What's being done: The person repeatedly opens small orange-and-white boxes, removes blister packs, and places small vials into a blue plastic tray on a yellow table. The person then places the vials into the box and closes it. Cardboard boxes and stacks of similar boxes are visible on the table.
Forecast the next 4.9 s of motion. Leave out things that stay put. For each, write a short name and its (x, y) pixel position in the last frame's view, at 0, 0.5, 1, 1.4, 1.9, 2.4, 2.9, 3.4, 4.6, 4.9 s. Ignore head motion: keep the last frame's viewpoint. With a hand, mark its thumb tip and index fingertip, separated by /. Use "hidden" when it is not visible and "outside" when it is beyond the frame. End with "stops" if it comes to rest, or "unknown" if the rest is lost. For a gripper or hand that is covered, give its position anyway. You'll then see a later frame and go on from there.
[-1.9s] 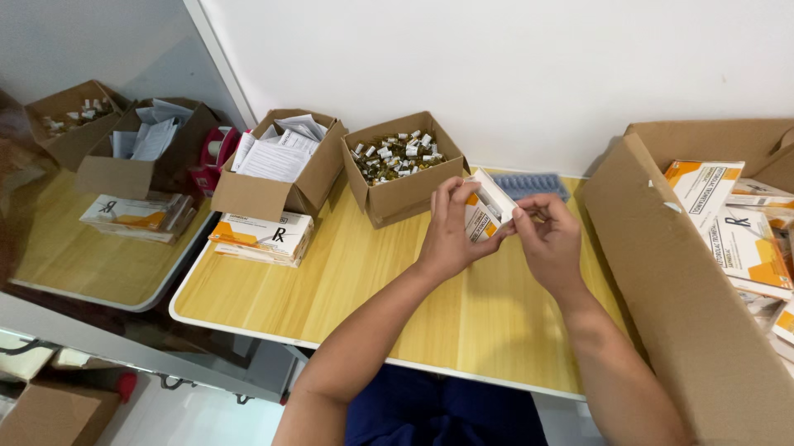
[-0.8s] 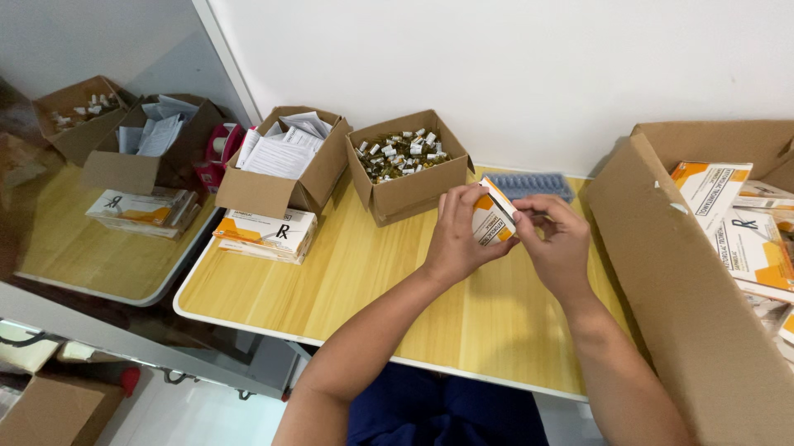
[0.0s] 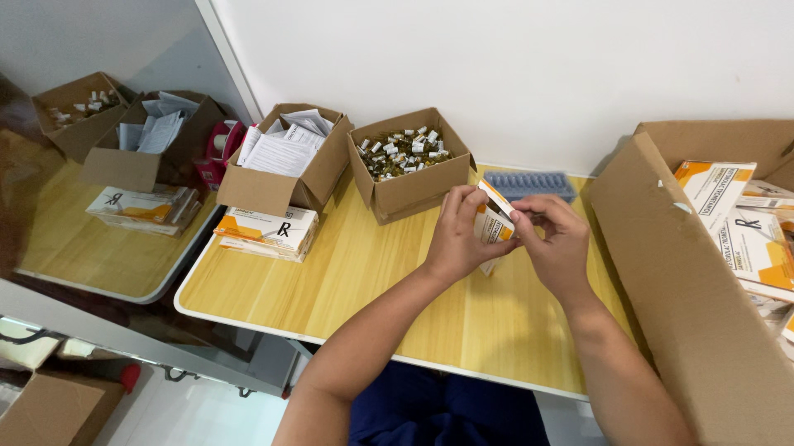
orange-and-white medicine box: (495, 219) (493, 220) (493, 224) (496, 220) (359, 266) (253, 235) (251, 224) (256, 224) stops
left hand: (515, 239)/(489, 194) (517, 239)/(486, 195) (518, 240)/(481, 191) (514, 245)/(484, 187) (359, 301)/(394, 252) (270, 266)/(279, 235) (257, 258)/(273, 224) (300, 246)/(296, 221) (534, 204)/(528, 194) (534, 201)/(526, 195)
right hand: (517, 214)/(515, 205) (515, 221)/(513, 212) (509, 226)/(507, 216) (506, 222)/(510, 212) (473, 240)/(476, 210) (446, 259)/(449, 237) (448, 260)/(452, 245) (451, 264)/(455, 250) (564, 211)/(581, 182) (558, 210)/(579, 183)

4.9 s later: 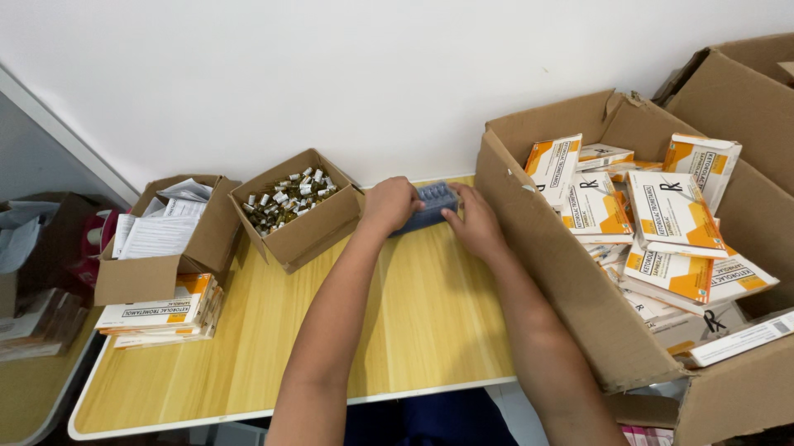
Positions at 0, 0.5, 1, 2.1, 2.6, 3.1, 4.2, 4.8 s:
clear plastic vial tray: hidden hidden (393, 154) (349, 303) (347, 292) stops
amber vial with white label: hidden hidden hidden hidden hidden (324, 163) (346, 290) (341, 302)
left hand: (422, 210)/(415, 206) (413, 205)/(414, 196) (373, 158)/(380, 169) (311, 215)/(308, 206) (306, 211)/(316, 211) (283, 195)/(276, 194) (272, 208)/(273, 213) (278, 208)/(279, 213)
right hand: (444, 211)/(454, 184) (442, 200)/(457, 184) (441, 197)/(454, 183) (355, 321)/(355, 300) (364, 271)/(365, 258) (320, 170)/(315, 162) (339, 282)/(333, 278) (336, 300)/(330, 289)

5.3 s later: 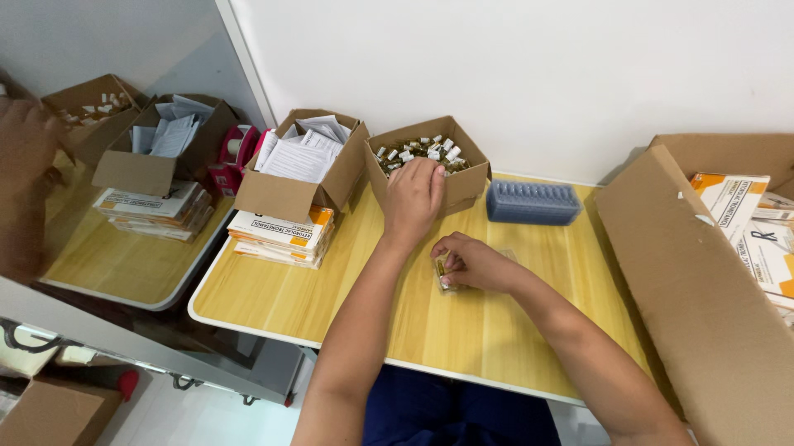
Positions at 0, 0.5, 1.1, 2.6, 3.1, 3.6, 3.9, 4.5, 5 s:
amber vial with white label: (443, 275) (450, 260) stops
amber vial with white label: hidden (491, 202) (462, 260) stops
amber vial with white label: hidden hidden hidden hidden hidden (475, 182) (489, 220) (467, 258) (469, 265)
left hand: (441, 168)/(437, 170) (477, 205)/(469, 206) (449, 251)/(444, 249) (427, 157)/(427, 156) (412, 157)/(413, 158) (478, 181)/(475, 177) (490, 229)/(482, 221) (458, 246)/(464, 237) (473, 260)/(460, 250)
right hand: (444, 283)/(435, 259) (504, 207)/(498, 197) (472, 264)/(467, 258) (469, 258)/(466, 254) (473, 253)/(471, 249) (503, 209)/(508, 187) (499, 217)/(497, 212) (474, 256)/(469, 248) (476, 258)/(479, 254)

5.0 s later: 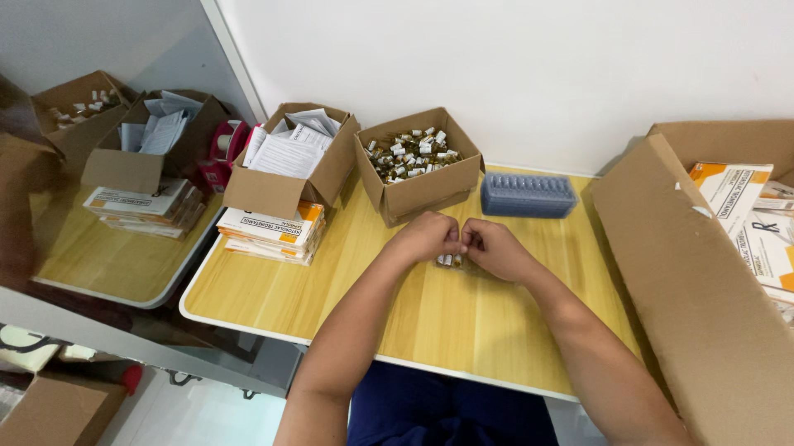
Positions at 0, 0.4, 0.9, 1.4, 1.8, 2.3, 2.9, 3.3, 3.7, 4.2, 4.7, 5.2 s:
amber vial with white label: hidden hidden hidden (398, 131) (472, 233) (464, 257) (472, 257) stops
amber vial with white label: hidden hidden hidden hidden hidden hidden hidden (492, 228) (478, 239) (474, 255) (477, 257) (479, 260)
left hand: (462, 252)/(449, 242) (459, 259)/(453, 240) (369, 155)/(367, 152) (359, 148)/(359, 144) (380, 146)/(382, 149) (382, 158)/(382, 154) (392, 142)/(388, 142) (489, 218)/(487, 211) (473, 246)/(473, 231) (467, 252)/(466, 238) (469, 241)/(472, 231) (380, 155)/(384, 158)
right hand: (464, 250)/(467, 246) (464, 246)/(464, 241) (393, 155)/(388, 151) (404, 136)/(403, 128) (472, 235)/(469, 228) (463, 268)/(463, 261) (473, 254)/(471, 242) (484, 235)/(490, 220) (479, 248)/(481, 239) (472, 262)/(480, 256) (480, 259)/(479, 254) (477, 248)/(479, 242)

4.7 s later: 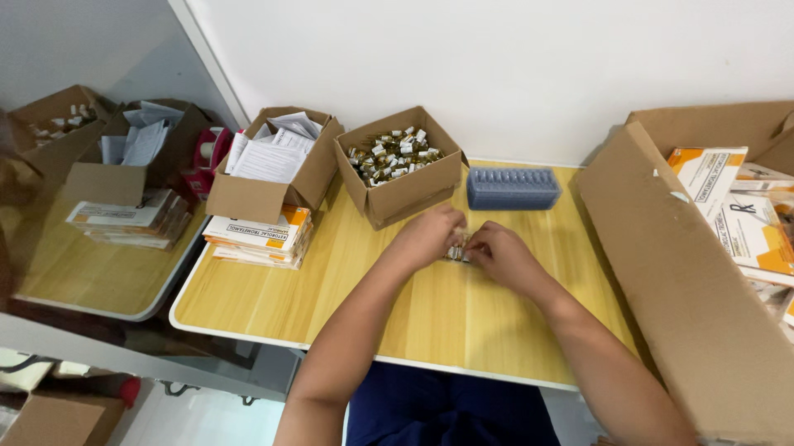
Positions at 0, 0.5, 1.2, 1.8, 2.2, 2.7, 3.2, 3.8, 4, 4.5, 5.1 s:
amber vial with white label: hidden hidden hidden (485, 221) (479, 242) (476, 259) stops
amber vial with white label: hidden hidden hidden hidden hidden hidden hidden hidden (456, 160) (496, 218) (481, 256)
left hand: (458, 238)/(460, 227) (365, 157)/(370, 160) (384, 152)/(381, 154) (488, 216)/(481, 221) (469, 244)/(465, 243) (475, 261)/(464, 248) (403, 158)/(404, 160) (388, 136)/(391, 137) (431, 166)/(435, 157) (481, 228)/(484, 221) (464, 249)/(464, 244)
right hand: (470, 255)/(469, 250) (465, 244)/(467, 238) (467, 248)/(468, 242) (481, 237)/(487, 223) (476, 247)/(475, 237) (484, 242)/(478, 226) (488, 223)/(489, 216) (485, 224)/(486, 216) (491, 217)/(493, 202) (494, 223)/(498, 217) (486, 266)/(480, 261)

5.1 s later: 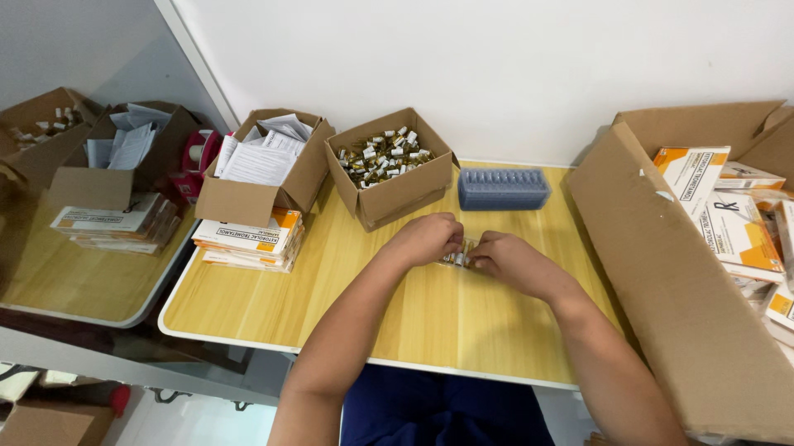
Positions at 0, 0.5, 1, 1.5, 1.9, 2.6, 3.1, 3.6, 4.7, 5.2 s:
amber vial with white label: hidden hidden hidden hidden hidden (491, 213) (482, 251) (471, 253) stops
amber vial with white label: hidden hidden hidden hidden hidden hidden hidden hidden (395, 147) (396, 128)
left hand: (455, 249)/(455, 244) (455, 249)/(454, 244) (455, 251)/(455, 246) (361, 148)/(363, 150) (359, 148)/(359, 151) (490, 209)/(483, 212) (469, 252)/(466, 244) (467, 249)/(464, 238) (399, 171)/(397, 166) (408, 176)/(408, 165)
right hand: (476, 266)/(470, 260) (475, 260)/(476, 254) (480, 258)/(479, 253) (467, 245)/(467, 236) (465, 245)/(465, 238) (486, 219)/(488, 206) (487, 250)/(482, 241) (488, 233)/(487, 229) (402, 151)/(397, 142) (396, 132)/(397, 125)

